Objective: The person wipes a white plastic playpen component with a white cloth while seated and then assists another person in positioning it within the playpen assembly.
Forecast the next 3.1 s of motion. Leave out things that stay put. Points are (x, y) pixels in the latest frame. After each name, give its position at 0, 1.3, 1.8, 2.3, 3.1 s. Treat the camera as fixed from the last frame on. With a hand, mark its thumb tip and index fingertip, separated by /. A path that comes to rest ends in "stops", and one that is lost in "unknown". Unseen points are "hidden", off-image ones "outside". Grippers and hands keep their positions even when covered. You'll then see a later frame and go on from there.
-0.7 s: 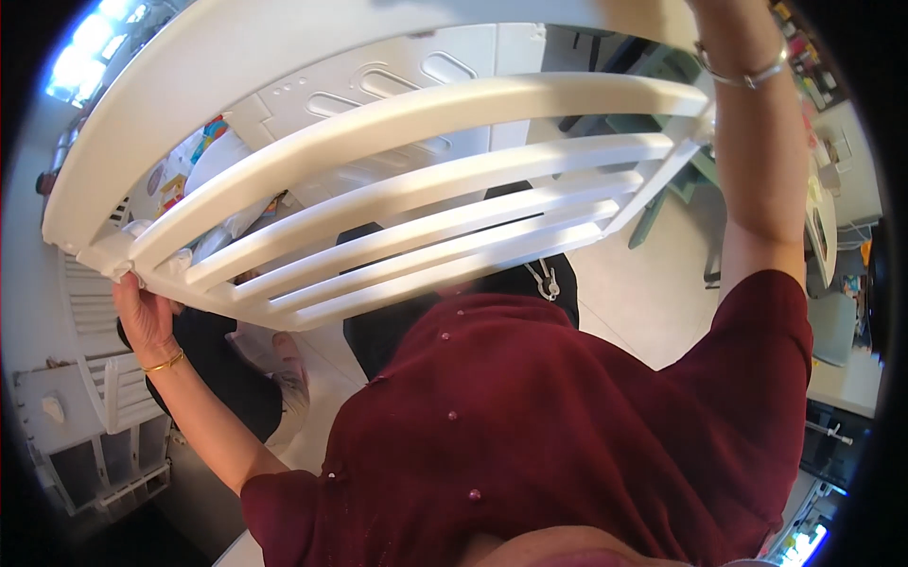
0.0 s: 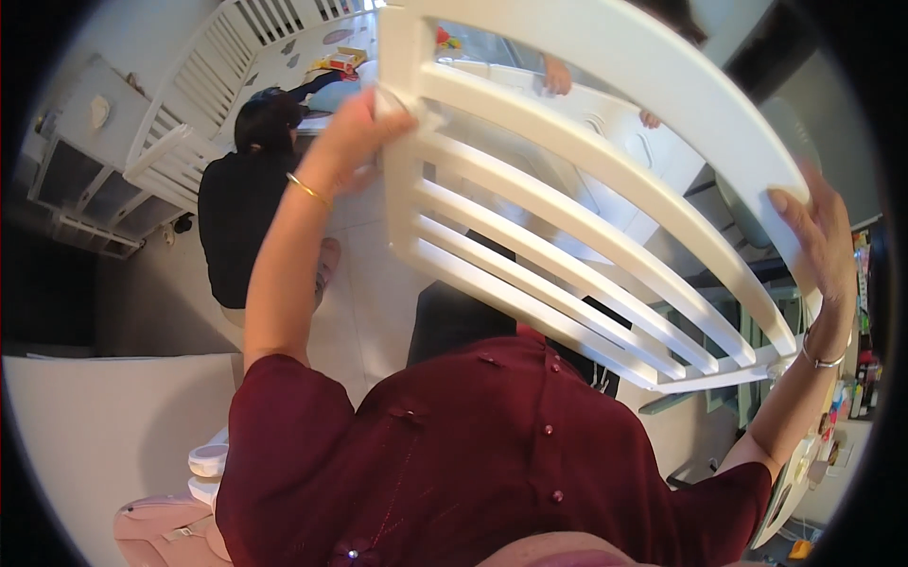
white cloth: (394, 108) (412, 42) (442, 37) (437, 26) (358, 30)
left hand: (411, 118)/(412, 95) (393, 56)/(401, 24) (452, 77)/(443, 36) (444, 24)/outside (356, 20)/(343, 13)
right hand: (766, 195)/(777, 166) (758, 170)/(770, 145) (753, 183)/(769, 149) stops

